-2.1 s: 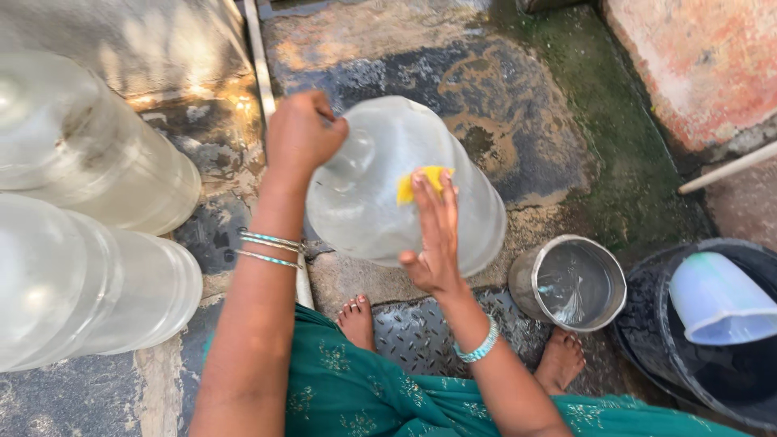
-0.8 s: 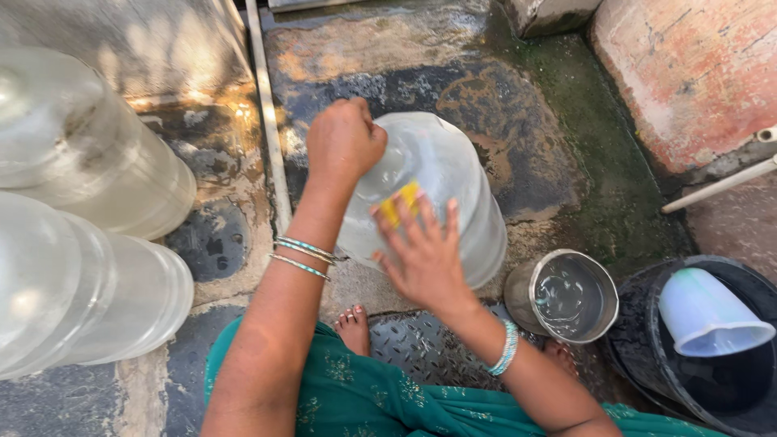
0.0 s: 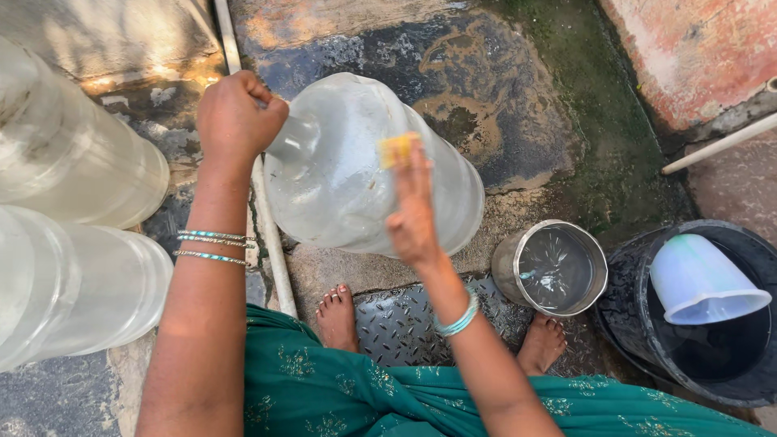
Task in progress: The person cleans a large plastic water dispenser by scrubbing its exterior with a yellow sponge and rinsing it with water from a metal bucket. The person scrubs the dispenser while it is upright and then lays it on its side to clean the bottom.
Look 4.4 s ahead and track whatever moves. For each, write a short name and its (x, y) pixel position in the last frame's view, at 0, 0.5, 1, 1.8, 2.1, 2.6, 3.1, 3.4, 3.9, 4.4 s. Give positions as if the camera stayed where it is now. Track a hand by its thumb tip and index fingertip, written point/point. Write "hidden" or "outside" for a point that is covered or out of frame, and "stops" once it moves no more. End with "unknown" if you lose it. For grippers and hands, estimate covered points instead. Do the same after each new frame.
large clear plastic water jug: (370, 168) (365, 165) (366, 158) (404, 197) (371, 176) (371, 175) (372, 172) (370, 169) (360, 162) (358, 167)
yellow sponge: (399, 149) (464, 183) (473, 185) (512, 175) (448, 199) (446, 138) (462, 168) (450, 217) (459, 188) (460, 198)
left hand: (278, 106)/(267, 107) (264, 105)/(251, 107) (250, 100)/(241, 103) (360, 143)/(346, 136) (435, 156)/(433, 134) (425, 160)/(425, 142) (426, 150)/(424, 136) (426, 139)/(426, 130) (428, 127)/(424, 129) (430, 130)/(427, 133)
right hand: (407, 218)/(409, 161) (457, 202)/(460, 175) (469, 192)/(474, 180) (481, 188)/(512, 176) (427, 229)/(441, 197) (468, 126)/(442, 135) (487, 201)/(466, 176) (468, 216)/(447, 215) (500, 192)/(453, 179) (457, 211)/(460, 188)

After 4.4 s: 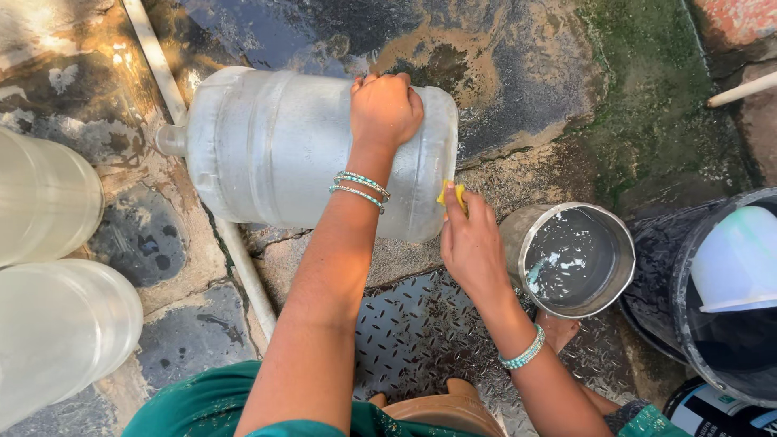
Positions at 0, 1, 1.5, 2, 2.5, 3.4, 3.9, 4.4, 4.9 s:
large clear plastic water jug: (318, 153) (322, 166) (330, 166) (358, 175) (382, 189) (386, 170) (392, 164) (392, 176) (394, 191)
yellow sponge: (452, 194) (496, 138) (437, 190) (430, 118) (308, 182) (505, 152) (449, 170) (527, 114) (300, 168)
left hand: (408, 92)/(405, 95) (408, 99)/(401, 95) (406, 97)/(406, 99) (272, 161)/(237, 153) (306, 208)/(270, 190) (282, 193)/(263, 171) (283, 190)/(264, 171) (296, 193)/(260, 182) (283, 185)/(259, 172)
right hand: (448, 211)/(451, 180) (505, 156)/(506, 145) (407, 221)/(418, 183) (408, 152)/(429, 107) (309, 211)/(312, 173) (459, 176)/(486, 142) (408, 210)/(435, 174) (491, 121)/(533, 109) (300, 198)/(309, 172)

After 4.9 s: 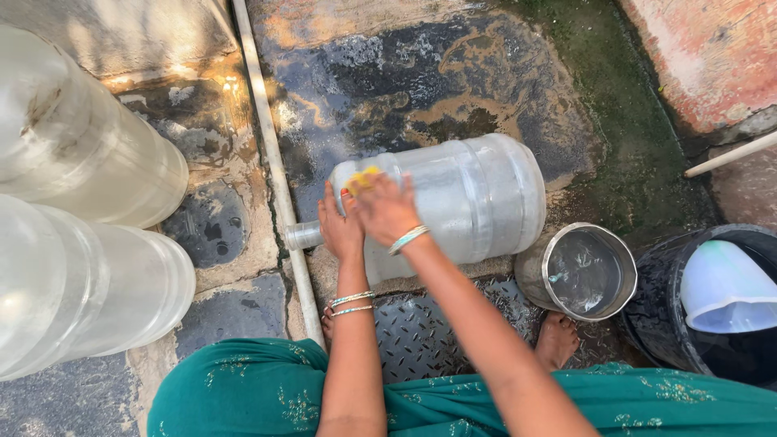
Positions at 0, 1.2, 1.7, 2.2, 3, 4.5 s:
large clear plastic water jug: (435, 206) (440, 200) (437, 188) (430, 199) (430, 194) (428, 186)
yellow sponge: (363, 181) (376, 221) (383, 199) (390, 177) (365, 183) (539, 181)
left hand: (348, 193)/(326, 184) (350, 185)/(337, 173) (344, 210)/(324, 195) (347, 198)/(325, 186) (336, 199)/(327, 185) (322, 221)/(314, 204)
right hand: (361, 203)/(368, 186) (371, 265)/(374, 226) (523, 186)/(536, 184) (381, 208)/(394, 177) (365, 216)/(369, 187) (508, 194)/(540, 178)

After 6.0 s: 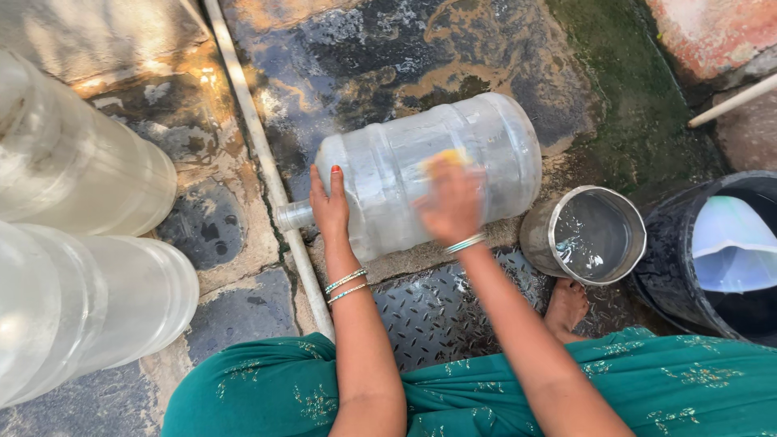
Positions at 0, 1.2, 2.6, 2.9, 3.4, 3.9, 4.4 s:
large clear plastic water jug: (425, 176) (426, 184) (424, 176) (427, 177) (414, 167) (394, 167) (386, 159)
yellow sponge: (444, 163) (538, 150) (535, 157) (383, 204) (523, 169) (565, 240) (485, 158)
left hand: (337, 169)/(311, 166) (320, 184)/(308, 175) (326, 176)/(313, 168) (322, 175)/(309, 166) (408, 143)/(396, 122) (476, 131)/(465, 113) (468, 123)/(461, 107)
right hand: (416, 204)/(431, 169) (507, 151)/(536, 152) (488, 179)/(524, 152) (388, 247)/(397, 203) (500, 184)/(521, 164) (569, 234)/(574, 227) (475, 184)/(479, 157)

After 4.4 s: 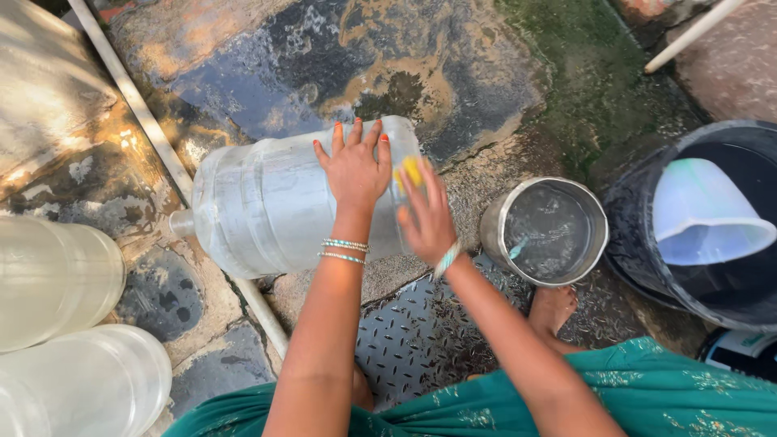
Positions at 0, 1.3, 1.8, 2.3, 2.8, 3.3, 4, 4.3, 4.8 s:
large clear plastic water jug: (306, 197) (289, 215) (305, 226) (350, 227) (352, 219) (356, 204) (357, 189) (355, 180) (368, 177)
yellow sponge: (409, 172) (459, 178) (524, 203) (308, 236) (320, 183) (434, 152) (426, 145) (356, 208) (485, 117)
left hand: (382, 138)/(376, 120) (359, 144)/(349, 129) (303, 195)/(285, 177) (294, 203)/(294, 193) (275, 213)/(268, 195) (276, 216)/(256, 201) (287, 219)/(270, 203) (281, 214)/(263, 199) (276, 230)/(261, 220)
right hand: (403, 204)/(405, 171) (460, 172)/(461, 169) (522, 196)/(518, 189) (318, 272)/(311, 244) (317, 218)/(319, 187) (404, 184)/(421, 153) (402, 184)/(414, 153) (363, 234)/(360, 207) (461, 120)/(486, 119)

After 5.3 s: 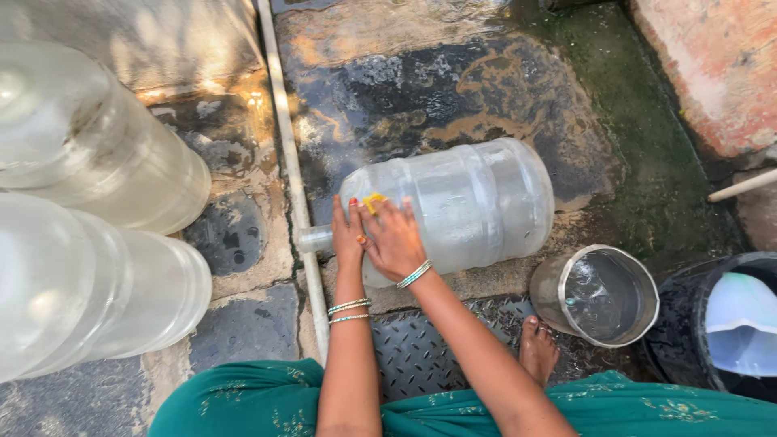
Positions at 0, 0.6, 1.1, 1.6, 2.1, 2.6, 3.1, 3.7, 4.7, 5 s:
large clear plastic water jug: (442, 209) (445, 207) (440, 206) (442, 193) (450, 211) (441, 210) (447, 204) (447, 203) (446, 210) (443, 213)
yellow sponge: (375, 204) (388, 217) (475, 201) (555, 195) (510, 171) (531, 164) (486, 190) (431, 224) (383, 199) (528, 168)
left hand: (354, 201)/(334, 195) (359, 196)/(340, 191) (353, 193)/(334, 190) (341, 219)/(330, 205) (374, 201)/(343, 192) (365, 198)/(345, 189) (364, 193)/(343, 184) (361, 193)/(342, 185) (355, 201)/(339, 208) (354, 199)/(338, 210)
right hand: (370, 235)/(376, 204) (375, 257)/(382, 220) (437, 228)/(460, 196) (528, 200)/(552, 189) (471, 184)/(502, 175) (506, 173)/(537, 152) (456, 219)/(482, 187) (418, 270)/(429, 247) (372, 238)/(374, 200) (502, 179)/(526, 158)

